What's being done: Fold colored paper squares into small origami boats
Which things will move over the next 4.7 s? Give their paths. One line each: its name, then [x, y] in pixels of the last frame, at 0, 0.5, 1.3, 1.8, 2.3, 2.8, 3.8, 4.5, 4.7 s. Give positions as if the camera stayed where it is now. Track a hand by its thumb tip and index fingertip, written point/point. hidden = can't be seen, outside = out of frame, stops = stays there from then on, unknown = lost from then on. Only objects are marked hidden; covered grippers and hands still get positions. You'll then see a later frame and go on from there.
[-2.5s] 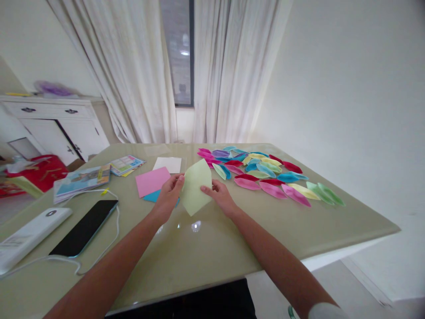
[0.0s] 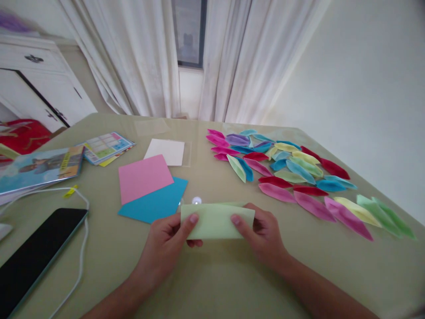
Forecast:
light green paper square: [216, 222] [218, 224] [217, 223] [214, 218] [228, 232] [230, 229] [220, 220] [204, 273] [204, 273]
left hand: [197, 215]/[200, 229] [196, 216]/[201, 231] [196, 217]/[199, 235] [195, 215]/[194, 234] [203, 229]/[204, 259] [208, 225]/[217, 246] [193, 217]/[199, 234] [212, 233]/[214, 241] [212, 232]/[215, 238]
right hand: [233, 216]/[240, 230] [233, 216]/[242, 230] [233, 216]/[238, 225] [237, 204]/[239, 195] [214, 293]/[205, 257] [239, 223]/[205, 234] [245, 208]/[235, 234] [212, 253]/[231, 266] [213, 252]/[229, 265]

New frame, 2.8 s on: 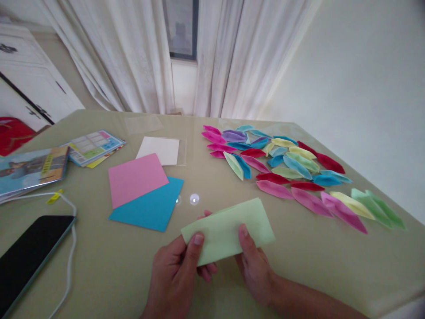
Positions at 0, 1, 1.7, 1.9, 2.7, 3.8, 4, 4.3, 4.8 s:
light green paper square: [228, 231] [218, 222] [202, 278] [202, 278] [203, 268] [205, 200] [198, 203] [213, 235] [208, 209]
left hand: [205, 229]/[214, 249] [189, 220]/[196, 237] [210, 236]/[212, 243] [209, 235]/[213, 240] [199, 223]/[204, 230] [199, 215]/[199, 214] [200, 221]/[197, 227] [210, 246]/[188, 257] [187, 217]/[188, 209]
right hand: [238, 225]/[202, 237] [244, 208]/[233, 235] [210, 257]/[230, 268] [211, 256]/[228, 267] [214, 246]/[232, 266] [220, 219]/[216, 240] [217, 224]/[214, 220] [220, 246]/[221, 197] [230, 218]/[230, 219]

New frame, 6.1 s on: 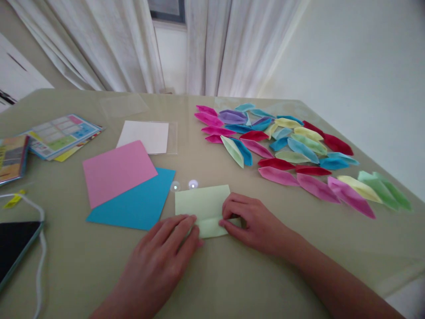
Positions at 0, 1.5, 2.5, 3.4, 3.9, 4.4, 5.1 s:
light green paper square: [205, 211] [204, 213] [203, 214] [205, 214] [201, 211] [203, 241] [210, 217]
left hand: [192, 244]/[199, 232] [186, 270]/[203, 238] [207, 266]/[213, 235] [202, 270]/[197, 248] [194, 249]/[191, 252] [197, 267]/[209, 239] [196, 241]/[207, 230]
right hand: [223, 223]/[228, 224] [230, 219]/[232, 221] [231, 216]/[233, 220] [236, 247]/[237, 252] [226, 227]/[234, 231] [218, 230]/[209, 216] [213, 253]/[211, 224]

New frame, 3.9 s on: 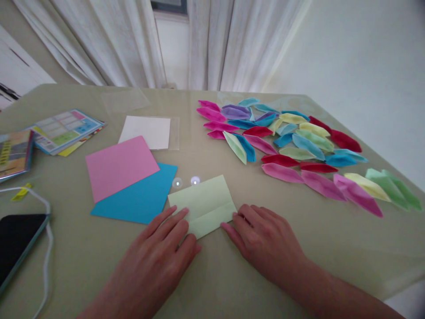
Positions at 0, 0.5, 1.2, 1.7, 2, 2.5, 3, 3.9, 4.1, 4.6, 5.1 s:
light green paper square: [203, 206] [205, 236] [212, 213] [210, 210] [210, 213] stops
left hand: [196, 244]/[193, 246] [198, 261]/[210, 234] [198, 236]/[209, 226] [193, 228]/[205, 218] [194, 229]/[206, 223] [198, 237]/[205, 243] [189, 247]/[208, 227] [200, 260]/[209, 227] [199, 257]/[209, 225] [196, 256]/[209, 224] [222, 274]/[209, 226]
right hand: [228, 223]/[236, 227] [220, 226]/[211, 211] [215, 248]/[213, 220] [223, 218]/[222, 222] [227, 226]/[227, 230] [226, 234]/[222, 236] [223, 217]/[227, 218] [224, 215]/[227, 218] [225, 215]/[227, 219] [226, 213]/[228, 216] [227, 214]/[229, 216]

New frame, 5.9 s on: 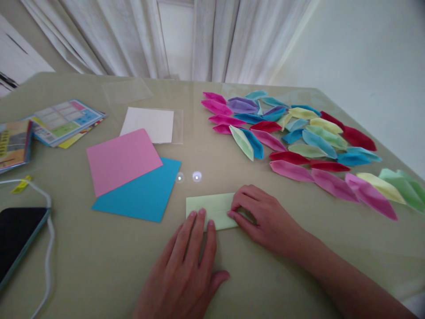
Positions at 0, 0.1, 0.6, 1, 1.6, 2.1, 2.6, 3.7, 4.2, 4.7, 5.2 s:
light green paper square: [214, 212] [214, 212] [214, 212] [214, 212] [214, 212] [215, 211] [215, 211] [217, 210] [217, 209] [221, 210] [221, 216]
left hand: [225, 267]/[214, 224] [224, 266]/[214, 224] [223, 265]/[215, 223] [224, 265]/[215, 223] [221, 264]/[215, 222] [226, 265]/[216, 221] [221, 264]/[217, 221] [231, 271]/[221, 222] [197, 237]/[196, 232] [204, 232]/[201, 213] [205, 227]/[204, 222]
right hand: [232, 211]/[235, 214] [232, 211]/[235, 215] [232, 212]/[235, 216] [231, 212]/[235, 217] [234, 213]/[237, 214] [239, 209]/[243, 213] [238, 208]/[242, 212] [233, 258]/[231, 225] [245, 238]/[246, 224] [228, 207]/[230, 195] [226, 218]/[225, 200]

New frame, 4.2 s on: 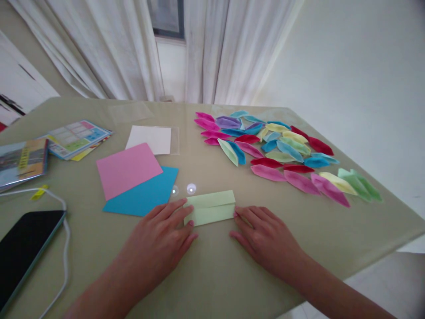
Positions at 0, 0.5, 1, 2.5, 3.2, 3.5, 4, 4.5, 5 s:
light green paper square: [209, 207] [212, 206] [213, 212] [203, 217] [220, 230] [224, 232] [226, 205] [227, 202] [222, 213]
left hand: [193, 229]/[192, 227] [199, 226]/[196, 211] [200, 222]/[199, 219] [202, 220]/[205, 221] [220, 239]/[232, 257] [222, 244]/[232, 257] [197, 216]/[216, 223] [199, 223]/[211, 211] [197, 212]/[205, 212]
right hand: [234, 231]/[234, 219] [218, 204]/[219, 194] [216, 213]/[215, 198] [226, 202]/[223, 208] [222, 229]/[209, 220] [234, 197]/[216, 217] [242, 181]/[226, 196] [246, 190]/[231, 197] [238, 208]/[225, 189]

